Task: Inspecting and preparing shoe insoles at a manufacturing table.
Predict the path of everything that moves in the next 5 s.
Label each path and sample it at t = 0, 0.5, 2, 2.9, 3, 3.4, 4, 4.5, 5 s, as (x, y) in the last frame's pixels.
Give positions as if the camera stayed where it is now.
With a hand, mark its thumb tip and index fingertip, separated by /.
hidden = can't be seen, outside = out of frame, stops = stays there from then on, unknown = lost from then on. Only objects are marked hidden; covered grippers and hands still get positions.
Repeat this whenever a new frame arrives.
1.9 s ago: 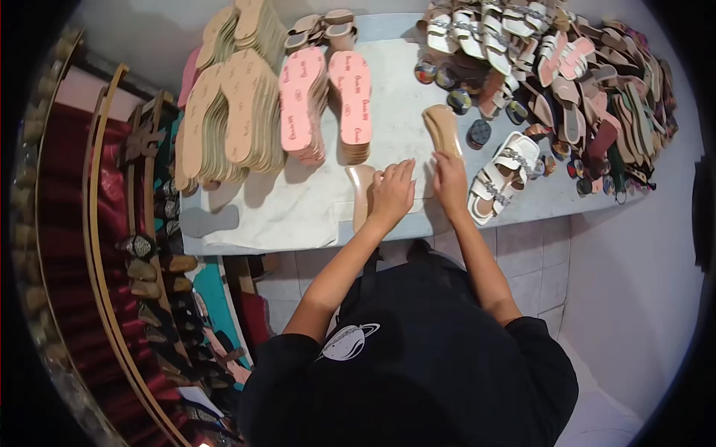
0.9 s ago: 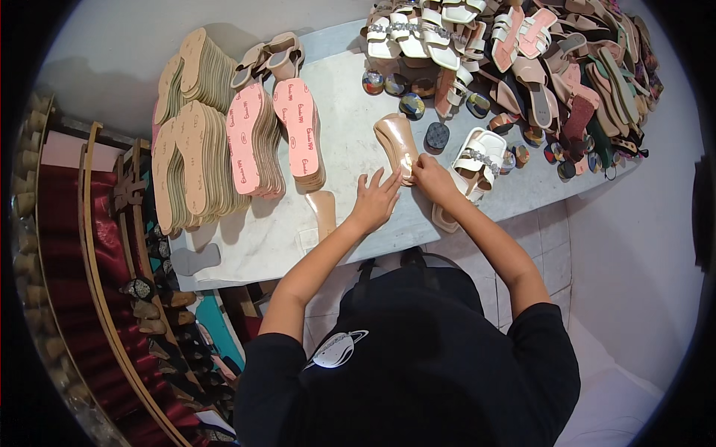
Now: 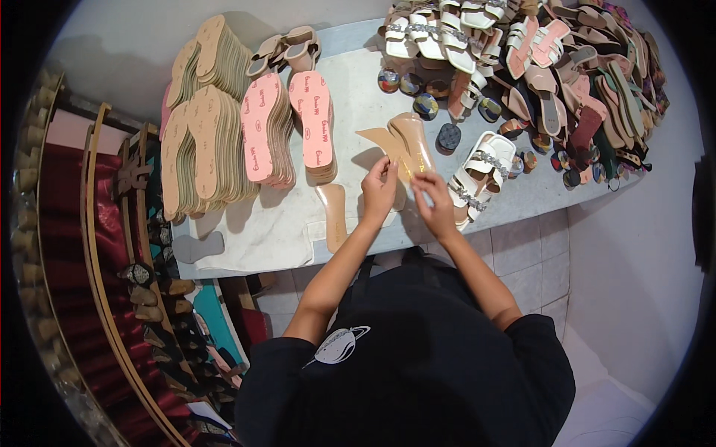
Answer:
tan glossy insole with gold logo: (395, 153) (355, 212) (332, 205) (335, 215) stops
tan glossy insole with gold logo: (415, 142) (415, 142) (415, 142) (415, 142) (415, 142) (416, 145) (438, 112) (405, 142) (362, 213)
left hand: (392, 162)/(392, 158) (352, 225)/(348, 212) (366, 221)/(362, 203) (410, 200)/(412, 180) (410, 202)/(412, 181) (411, 197)/(419, 185) (413, 187)/(417, 178) (397, 163)/(394, 152) (360, 226)/(355, 212)
right hand: (416, 190)/(415, 181) (367, 201)/(361, 189) (374, 197)/(370, 183) (425, 184)/(422, 175) (424, 183)/(422, 175) (425, 172)/(425, 169) (465, 118)/(462, 112) (425, 181)/(426, 174) (374, 197)/(374, 177)

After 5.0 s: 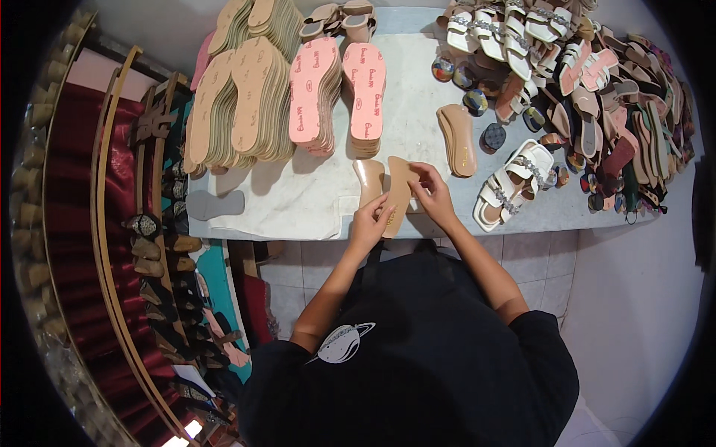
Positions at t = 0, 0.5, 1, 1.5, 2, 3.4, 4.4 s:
tan glossy insole with gold logo: (398, 196) (369, 195) (372, 184) (367, 195) (367, 195) (367, 195) hidden
tan glossy insole with gold logo: (460, 140) (460, 140) (460, 140) (460, 140) (459, 136) (458, 128) (372, 194)
left hand: (392, 209)/(389, 193) (365, 218)/(360, 197) (386, 208)/(380, 188) (448, 190)/(453, 167) (452, 187)/(457, 169) (444, 148)/(446, 147) (372, 217)/(362, 194)
right hand: (413, 182)/(416, 161) (375, 177)/(371, 169) (399, 180)/(394, 167) (461, 179)/(463, 166) (464, 165)/(466, 164) (490, 142)/(491, 133) (383, 173)/(379, 167)

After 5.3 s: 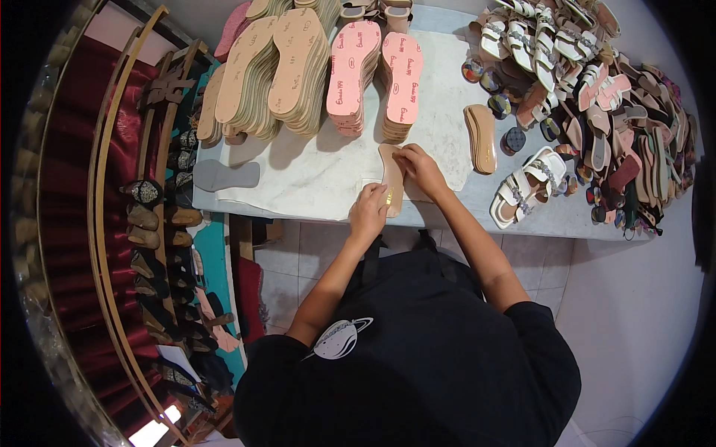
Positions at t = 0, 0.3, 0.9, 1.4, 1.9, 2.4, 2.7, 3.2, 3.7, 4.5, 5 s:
tan glossy insole with gold logo: (482, 137) (482, 137) (482, 137) (482, 137) (482, 137) (482, 136) (488, 132) (530, 73) (465, 139) (390, 178) (390, 179)
left hand: (386, 207)/(384, 185) (389, 207)/(387, 186) (465, 186)/(470, 169) (464, 184)/(474, 168) (464, 184)/(475, 173) (470, 184)/(482, 172) (467, 178)/(476, 170) (475, 170)/(477, 165) (448, 158)/(446, 147) (380, 208)/(376, 194) (380, 207)/(378, 194)
right hand: (400, 162)/(396, 155) (404, 164)/(398, 156) (484, 175)/(484, 165) (484, 174)/(480, 164) (482, 172)/(479, 162) (482, 165)/(483, 161) (495, 151)/(496, 148) (540, 110)/(540, 105) (465, 178)/(472, 163) (401, 161)/(399, 152) (401, 163)/(399, 152)

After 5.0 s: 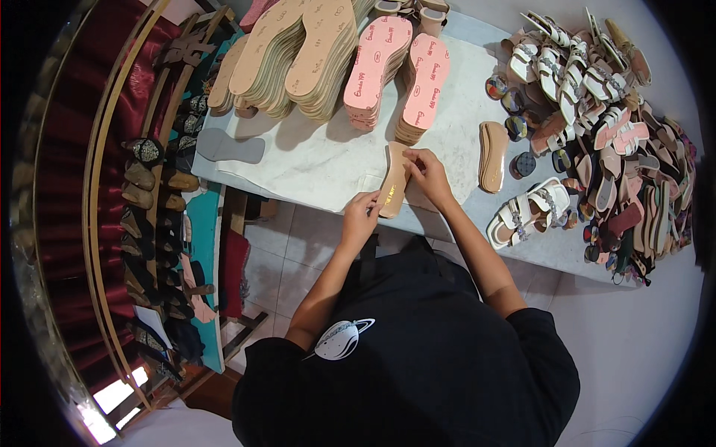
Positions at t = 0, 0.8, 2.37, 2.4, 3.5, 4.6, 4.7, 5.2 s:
right hand: (408, 165)/(407, 154) (408, 171)/(409, 157) (401, 208)/(408, 182) (400, 208)/(407, 183) (396, 213)/(404, 184) (387, 220)/(404, 185) stops

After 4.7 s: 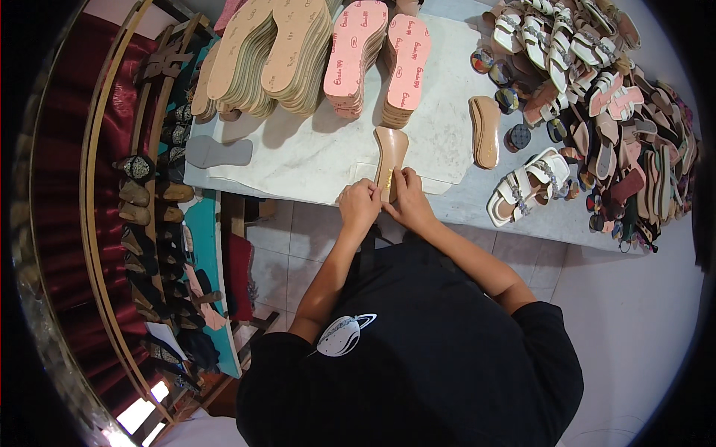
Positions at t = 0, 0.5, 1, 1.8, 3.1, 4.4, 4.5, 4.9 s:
tan glossy insole with gold logo: (487, 132) (487, 132) (487, 132) (487, 132) (491, 128) (483, 143) (470, 157) (415, 158)
left hand: (380, 188)/(373, 191) (378, 188)/(370, 190) (378, 190)/(380, 178) (404, 178)/(419, 131) (460, 174)/(468, 160) (487, 135)/(482, 143) (477, 143)/(473, 147) (407, 185)/(403, 173)
right hand: (383, 206)/(398, 169) (383, 207)/(399, 168) (390, 189)/(391, 159) (449, 166)/(459, 146) (504, 149)/(506, 147) (489, 158)/(488, 154) (486, 155)/(483, 154) (429, 146)/(428, 148)

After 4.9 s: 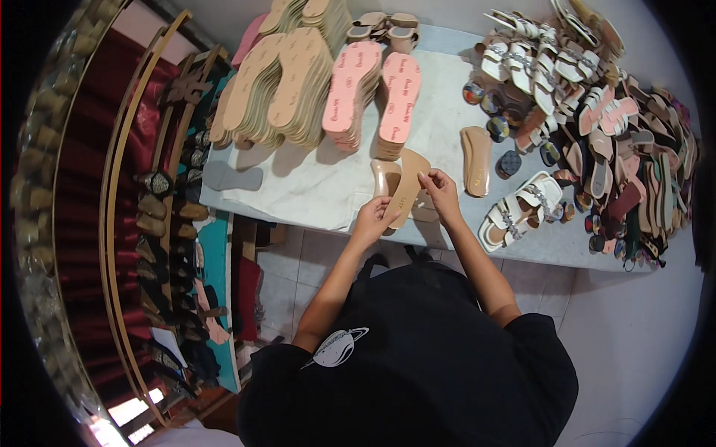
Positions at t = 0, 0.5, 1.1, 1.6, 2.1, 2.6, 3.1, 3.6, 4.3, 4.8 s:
tan glossy insole with gold logo: (407, 188) (383, 193) stops
tan glossy insole with gold logo: (478, 160) (478, 160) (478, 160) (478, 160) (478, 160) (478, 160) (478, 160) (478, 160) (479, 154) (522, 125)
left hand: (400, 213)/(397, 202) (377, 225)/(372, 209) (385, 232)/(376, 203) (383, 232)/(375, 203) (381, 232)/(375, 206) (380, 232)/(374, 208) (428, 210)/(429, 190) (450, 215)/(462, 198) (468, 208)/(473, 192) (479, 186)/(472, 176)
right hand: (419, 176)/(419, 178) (396, 172)/(395, 174) (399, 169)/(400, 172) (399, 169)/(400, 172) (397, 173)/(399, 174) (394, 177)/(403, 167) (451, 185)/(454, 181) (470, 197)/(472, 189) (483, 188)/(484, 185) (518, 167)/(519, 160)

